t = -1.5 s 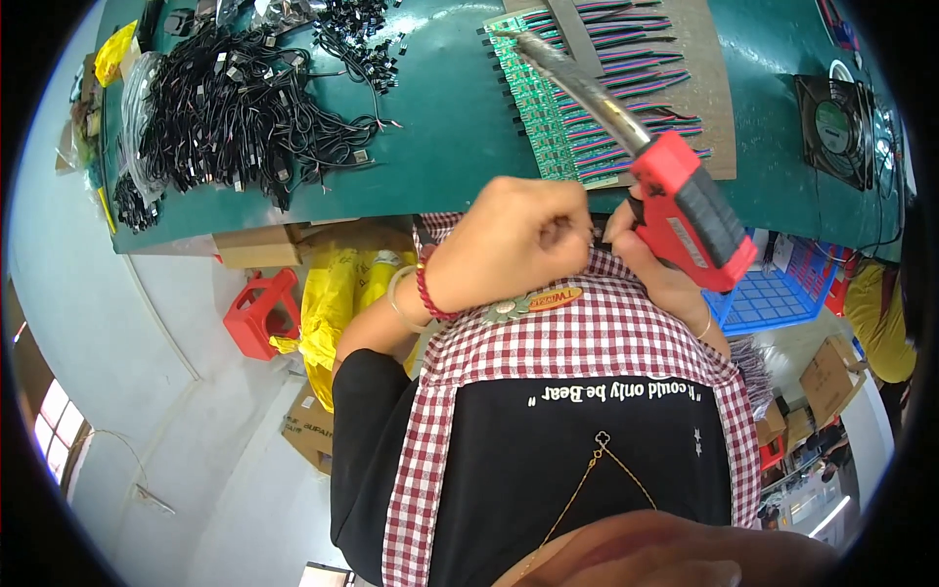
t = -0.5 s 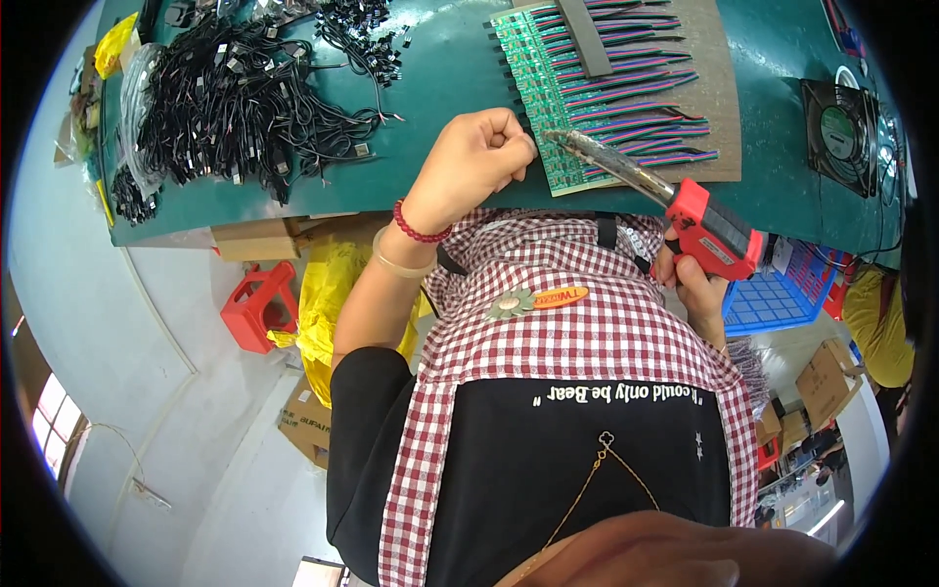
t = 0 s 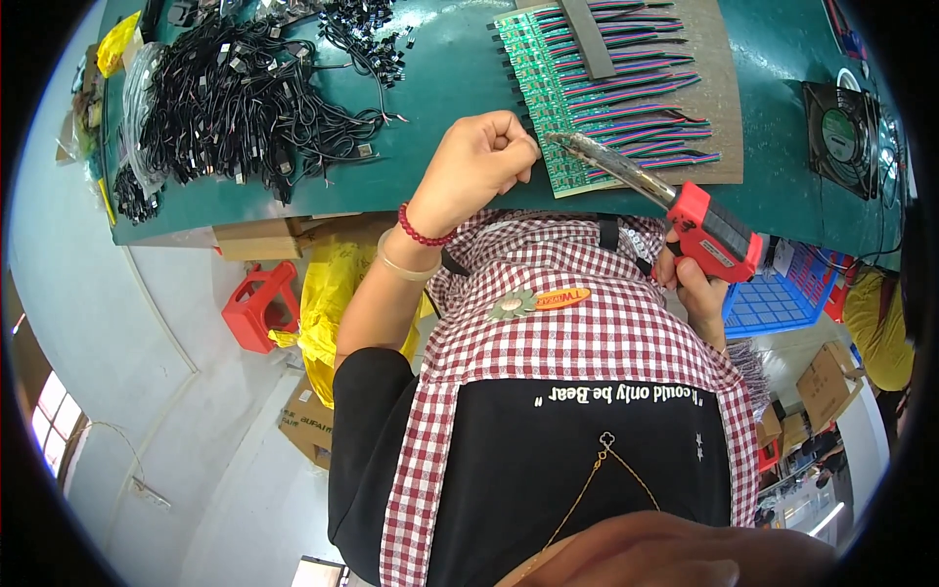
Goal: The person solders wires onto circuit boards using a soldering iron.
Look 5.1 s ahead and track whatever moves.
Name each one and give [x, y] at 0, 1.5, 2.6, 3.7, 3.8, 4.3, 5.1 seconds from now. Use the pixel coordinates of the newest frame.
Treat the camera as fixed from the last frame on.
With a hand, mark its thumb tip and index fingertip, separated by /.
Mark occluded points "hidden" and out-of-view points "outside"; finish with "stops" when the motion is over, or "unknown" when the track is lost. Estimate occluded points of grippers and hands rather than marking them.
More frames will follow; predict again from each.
red soldering gun: [695, 219] [695, 227] [694, 233] [711, 229] [712, 228] [723, 225] [732, 193]
left hand: [535, 148]/[531, 157] [533, 149]/[532, 154] [533, 149]/[529, 154] [533, 149]/[527, 156] [534, 149]/[528, 155] [510, 137]/[501, 150] [459, 96]/[454, 95]
right hand: [682, 265]/[671, 230] [678, 274]/[667, 258] [679, 280]/[673, 246] [694, 276]/[684, 236] [694, 276]/[683, 235] [702, 272]/[691, 230] [685, 253]/[684, 191]

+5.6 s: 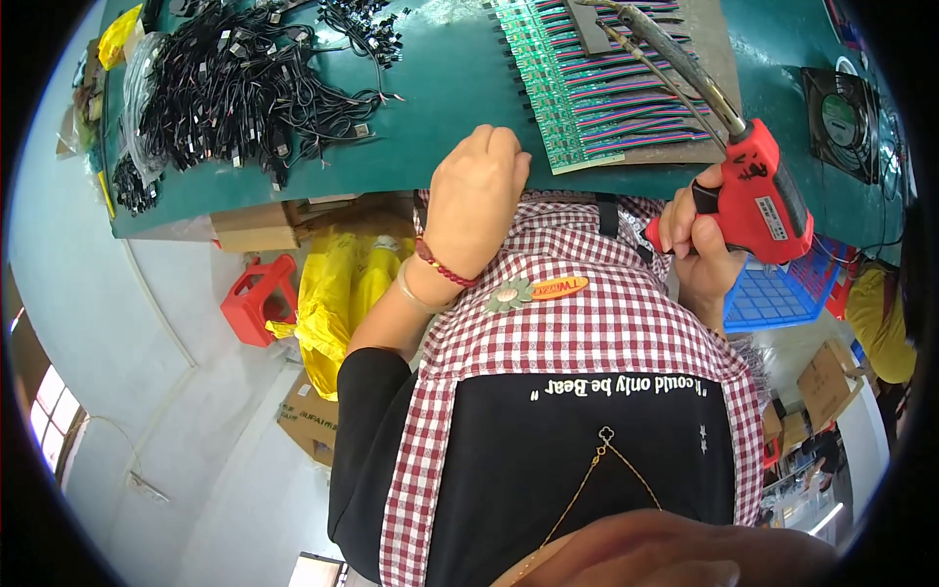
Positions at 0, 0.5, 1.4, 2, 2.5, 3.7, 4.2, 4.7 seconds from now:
red soldering gun: [753, 164] [699, 169] [703, 161] [706, 204] [699, 203] [697, 203] [706, 204] [711, 211]
left hand: [518, 158]/[507, 151] [597, 212]/[592, 206] [533, 160]/[532, 165] [532, 136]/[523, 146] [532, 136]/[523, 147] unknown
right hand: [708, 223]/[703, 168] [603, 235]/[628, 170] [634, 214]/[645, 165] [695, 255]/[679, 216] [688, 253]/[674, 223] [687, 252]/[678, 239] [699, 255]/[680, 225] [698, 257]/[682, 232]

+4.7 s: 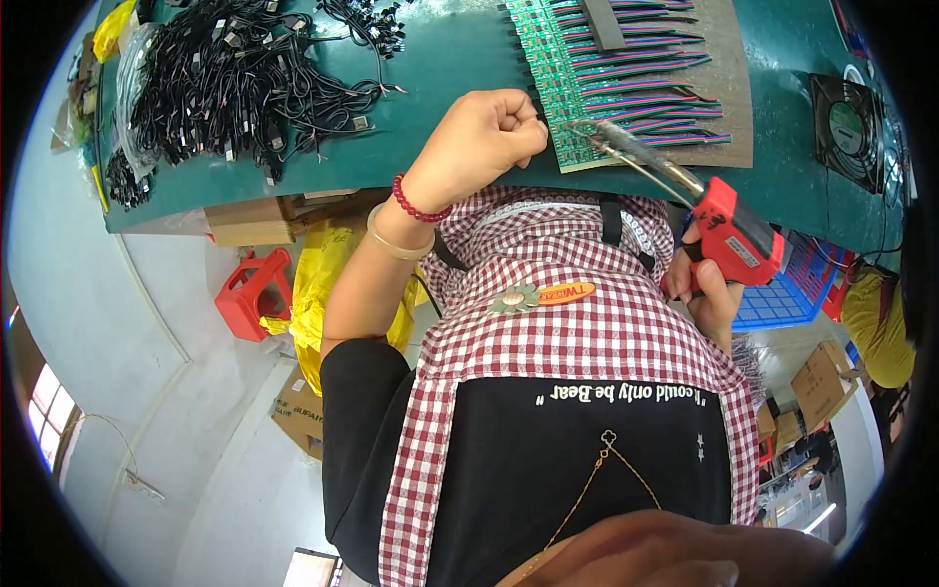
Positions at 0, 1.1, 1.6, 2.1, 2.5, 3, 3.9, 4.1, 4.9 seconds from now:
red soldering gun: [719, 214] [733, 212] [738, 211] [753, 216] [765, 200] [736, 160] [728, 201] [720, 213] [703, 216]
left hand: [542, 130]/[530, 142] [536, 136]/[528, 144] [492, 93]/[484, 100] [399, 18]/[380, 29] [405, 30]/[398, 35] [624, 223]/[632, 213] [538, 149]/[537, 157] stops
right hand: [705, 261]/[688, 234] [717, 261]/[697, 226] [722, 259]/[703, 222] [735, 261]/[714, 224] [742, 252]/[718, 201] [638, 222]/[669, 154] [713, 259]/[691, 206] [712, 269]/[688, 226] [697, 266]/[681, 250]

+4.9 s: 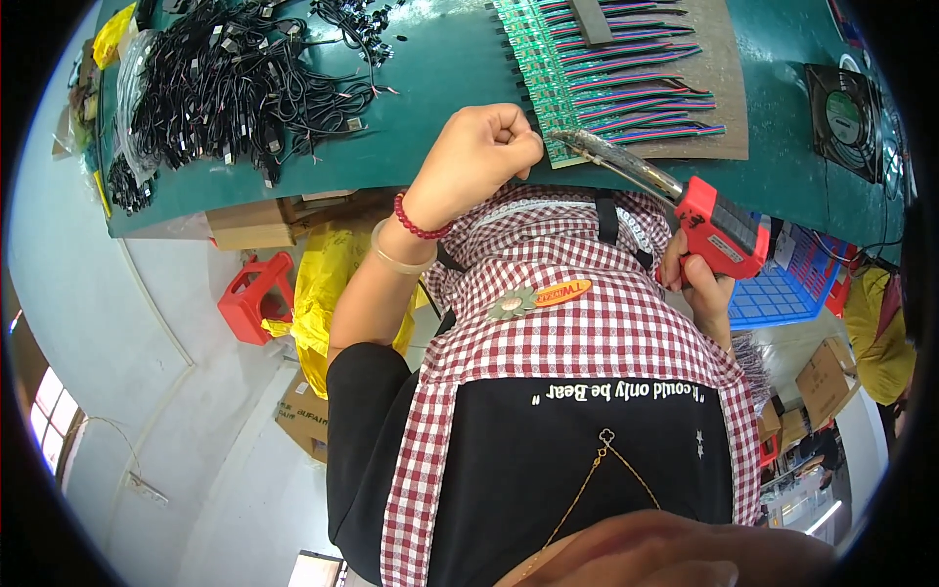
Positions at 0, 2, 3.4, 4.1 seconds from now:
red soldering gun: [700, 210] [704, 225] [889, 212] [706, 210]
left hand: [534, 145]/[526, 156] [536, 145]/[528, 156] [509, 147]/[504, 157] [532, 145]/[526, 153]
right hand: [694, 261]/[679, 245] [685, 274]/[676, 250] [877, 207]/[871, 206] [695, 256]/[682, 228]

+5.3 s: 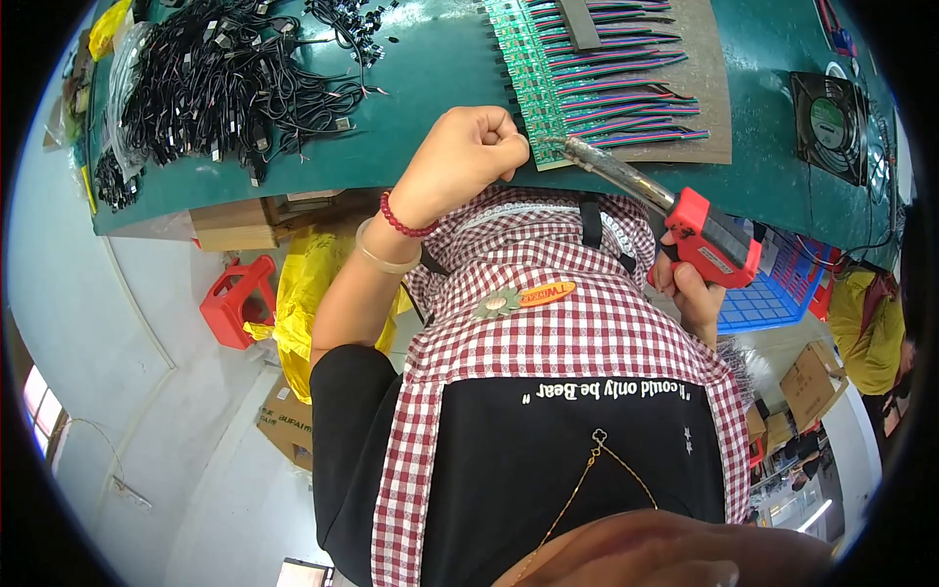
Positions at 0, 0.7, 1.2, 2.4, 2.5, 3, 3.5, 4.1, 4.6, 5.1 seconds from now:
red soldering gun: [693, 220] [706, 227] [708, 225] [744, 172] [706, 135] [670, 137] [627, 161] [705, 225] [688, 232] [687, 234]
left hand: [520, 150]/[512, 161] [519, 149]/[511, 160] [518, 148]/[510, 160] [534, 133]/[530, 133] [554, 143]/[558, 147] [591, 220]/[590, 207] [562, 227]/[554, 219] [523, 161]/[515, 169] stops
right hand: [684, 267]/[670, 232] [692, 272]/[679, 231] [694, 270]/[679, 230] [698, 236]/[689, 173] [641, 203]/[654, 140] [599, 220]/[616, 150] [577, 232]/[575, 178] [696, 278]/[672, 229] [676, 278]/[661, 242] [673, 281]/[658, 244]

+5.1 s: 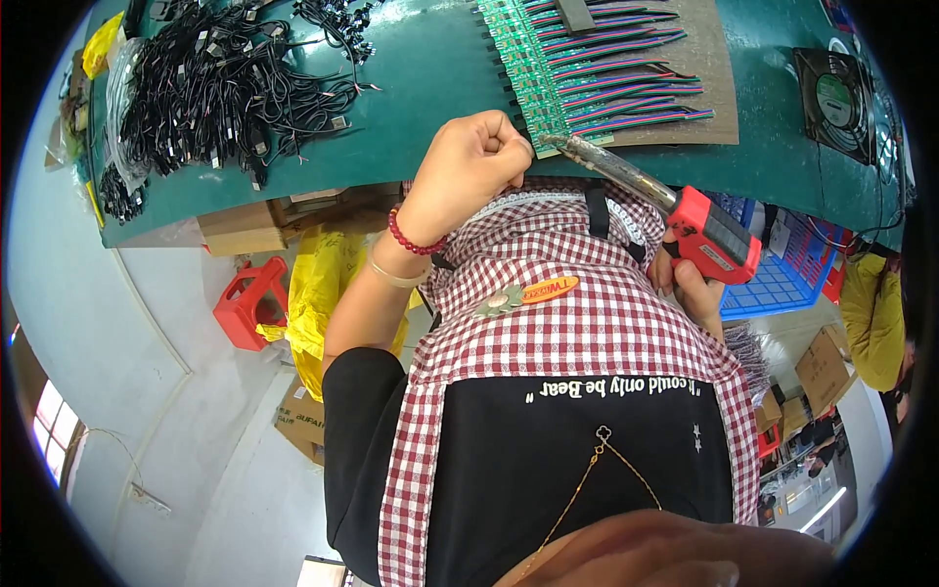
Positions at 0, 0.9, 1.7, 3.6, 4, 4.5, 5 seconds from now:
red soldering gun: [695, 219] [697, 220] [692, 219] [696, 216] [710, 226] [696, 223] [715, 232]
right hand: [682, 267]/[666, 230] [684, 266]/[668, 238] [680, 263]/[665, 260] [688, 266]/[672, 238] [693, 275]/[676, 241] [685, 273]/[671, 237] [698, 279]/[684, 238]

